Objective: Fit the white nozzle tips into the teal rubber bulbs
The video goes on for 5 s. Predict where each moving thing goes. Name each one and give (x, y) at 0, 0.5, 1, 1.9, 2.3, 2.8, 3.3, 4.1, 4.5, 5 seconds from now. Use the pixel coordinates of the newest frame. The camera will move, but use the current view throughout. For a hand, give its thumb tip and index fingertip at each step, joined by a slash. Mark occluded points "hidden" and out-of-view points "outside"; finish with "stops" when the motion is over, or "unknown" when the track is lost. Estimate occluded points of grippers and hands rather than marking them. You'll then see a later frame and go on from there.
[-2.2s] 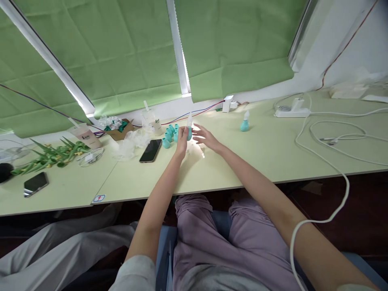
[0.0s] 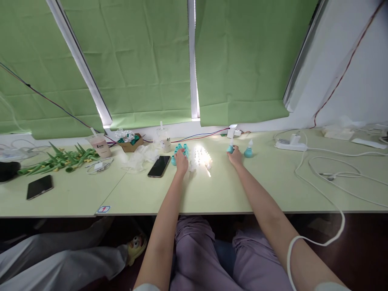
white nozzle tip: hidden hidden hidden (196, 154) (194, 152) (200, 153) (201, 154) (203, 156) (204, 158) (203, 154)
left hand: (183, 157)/(185, 150) (184, 156)/(185, 150) (186, 156)/(187, 150) (199, 153)/(199, 151) (198, 151)/(197, 151) (200, 153)/(198, 151) (201, 155)/(198, 153) (204, 157)/(200, 156) (205, 159)/(200, 157) (204, 154)/(200, 154)
right hand: (228, 153)/(233, 147) (208, 151)/(208, 150) (209, 165)/(208, 163) (215, 155)/(213, 155) (213, 161)/(212, 161) (204, 152)/(204, 152) (204, 153)/(203, 152) (206, 157)/(205, 156) (204, 159)/(204, 157) (204, 154)/(203, 153)

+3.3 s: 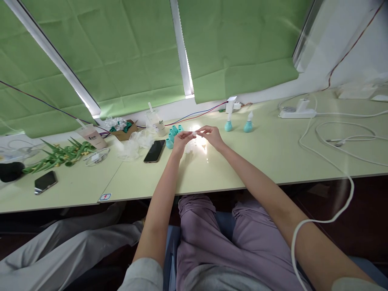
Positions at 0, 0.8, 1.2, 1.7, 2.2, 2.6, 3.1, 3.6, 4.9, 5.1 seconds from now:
white nozzle tip: (193, 134) (196, 137) (198, 139) (196, 134) (198, 129) (203, 127) (199, 128) (195, 132) (195, 138) (196, 139)
left hand: (194, 135)/(191, 134) (197, 138)/(193, 137) (198, 140)/(194, 138) (196, 135)/(193, 134) (194, 135)/(191, 134) (189, 151)/(186, 146) (189, 142)/(186, 140) (190, 136)/(191, 137) (194, 138)/(191, 138) (195, 138)/(192, 139)
right hand: (196, 133)/(196, 132) (198, 137)/(198, 136) (197, 139)/(198, 137) (196, 134)/(197, 133) (198, 129)/(197, 128) (203, 125)/(202, 127) (200, 130)/(198, 130) (197, 136)/(194, 132) (196, 140)/(195, 137) (197, 142)/(196, 138)

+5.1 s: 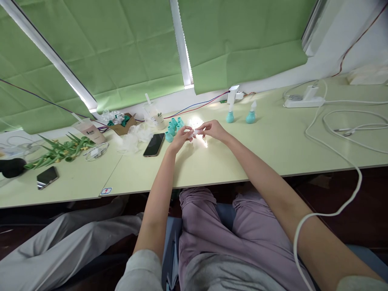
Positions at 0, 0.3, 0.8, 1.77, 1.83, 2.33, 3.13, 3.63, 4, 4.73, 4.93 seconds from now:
white nozzle tip: (195, 132) (196, 131) (197, 133) (197, 128) (196, 128) (186, 123) (184, 126) (191, 126) (192, 127) (195, 127) (195, 125)
left hand: (194, 130)/(191, 131) (194, 129)/(191, 130) (197, 131)/(193, 131) (195, 126)/(193, 127) (194, 126)/(194, 125) (187, 125)/(188, 122) (184, 126)/(186, 123) (191, 126)/(192, 125) (193, 127)/(194, 125) (196, 126)/(195, 128) (197, 127)/(196, 127)
right hand: (196, 134)/(195, 131) (196, 135)/(196, 131) (198, 136)/(200, 134) (197, 131)/(197, 128) (198, 129)/(197, 126) (200, 130)/(198, 130) (195, 127)/(195, 129) stops

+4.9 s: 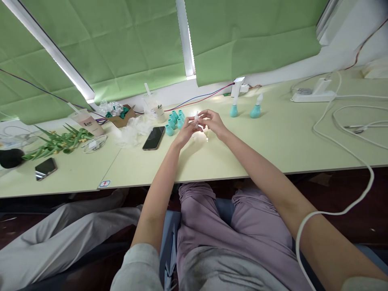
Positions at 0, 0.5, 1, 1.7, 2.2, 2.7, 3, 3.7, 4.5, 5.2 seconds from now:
teal rubber bulb: (170, 130) (170, 130) (170, 130) (170, 130) (170, 130) (170, 130) (170, 130) (170, 130) (169, 131) (190, 121)
left hand: (199, 120)/(197, 120) (194, 119)/(196, 120) (198, 119)/(198, 122) (199, 122)/(195, 122) (194, 134)/(189, 125) (198, 125)/(192, 124) (198, 125)/(195, 124) (193, 135)/(191, 131) (169, 129)/(159, 124) (195, 122)/(193, 116)
right hand: (197, 120)/(198, 117) (199, 116)/(200, 113) (199, 118)/(199, 118) (196, 119)/(198, 123) (201, 114)/(202, 116) (201, 114)/(200, 115) (199, 118)/(199, 117) (200, 116)/(201, 116) (200, 117)/(200, 118) (201, 113)/(203, 114)

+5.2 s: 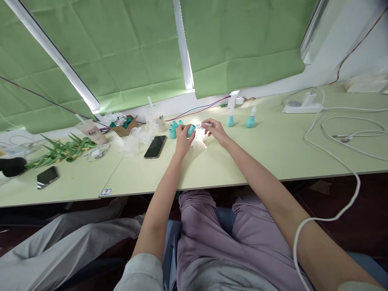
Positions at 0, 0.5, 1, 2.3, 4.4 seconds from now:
teal rubber bulb: (190, 131) (193, 136) (195, 136) (189, 133) (225, 125)
white nozzle tip: (199, 126) (200, 131) (202, 132) (191, 122) (227, 115)
left hand: (195, 131)/(193, 126) (198, 137)/(197, 134) (200, 136)/(200, 131) (191, 125)/(193, 123) (176, 130)/(178, 131)
right hand: (201, 124)/(202, 125) (200, 130)/(199, 129) (201, 134)/(199, 132) (202, 124)/(204, 112) (221, 124)/(224, 124)

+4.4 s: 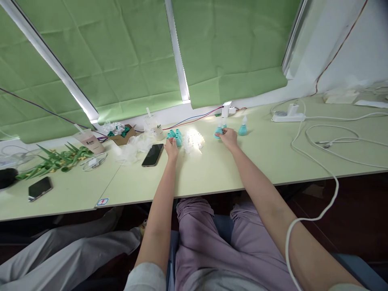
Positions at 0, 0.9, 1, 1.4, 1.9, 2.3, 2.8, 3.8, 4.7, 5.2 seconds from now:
teal rubber bulb: (219, 133) (229, 132) stops
white nozzle tip: (221, 124) (228, 124) stops
left hand: (173, 139)/(175, 139) (175, 139)/(175, 140) (175, 139)/(175, 140) (175, 140)/(176, 139) (178, 140)/(179, 138) (180, 140)/(181, 139) (193, 143)/(195, 139) (196, 142)/(193, 140) (197, 143)/(195, 142) (198, 143)/(198, 144)
right hand: (216, 133)/(219, 133) (226, 135)/(229, 131) (226, 135)/(229, 130) (224, 136)/(232, 127) (200, 145)/(199, 145) (201, 144)/(199, 141) (199, 140)/(199, 140) (205, 142)/(204, 143) (195, 142)/(196, 142) (198, 146)/(198, 144)

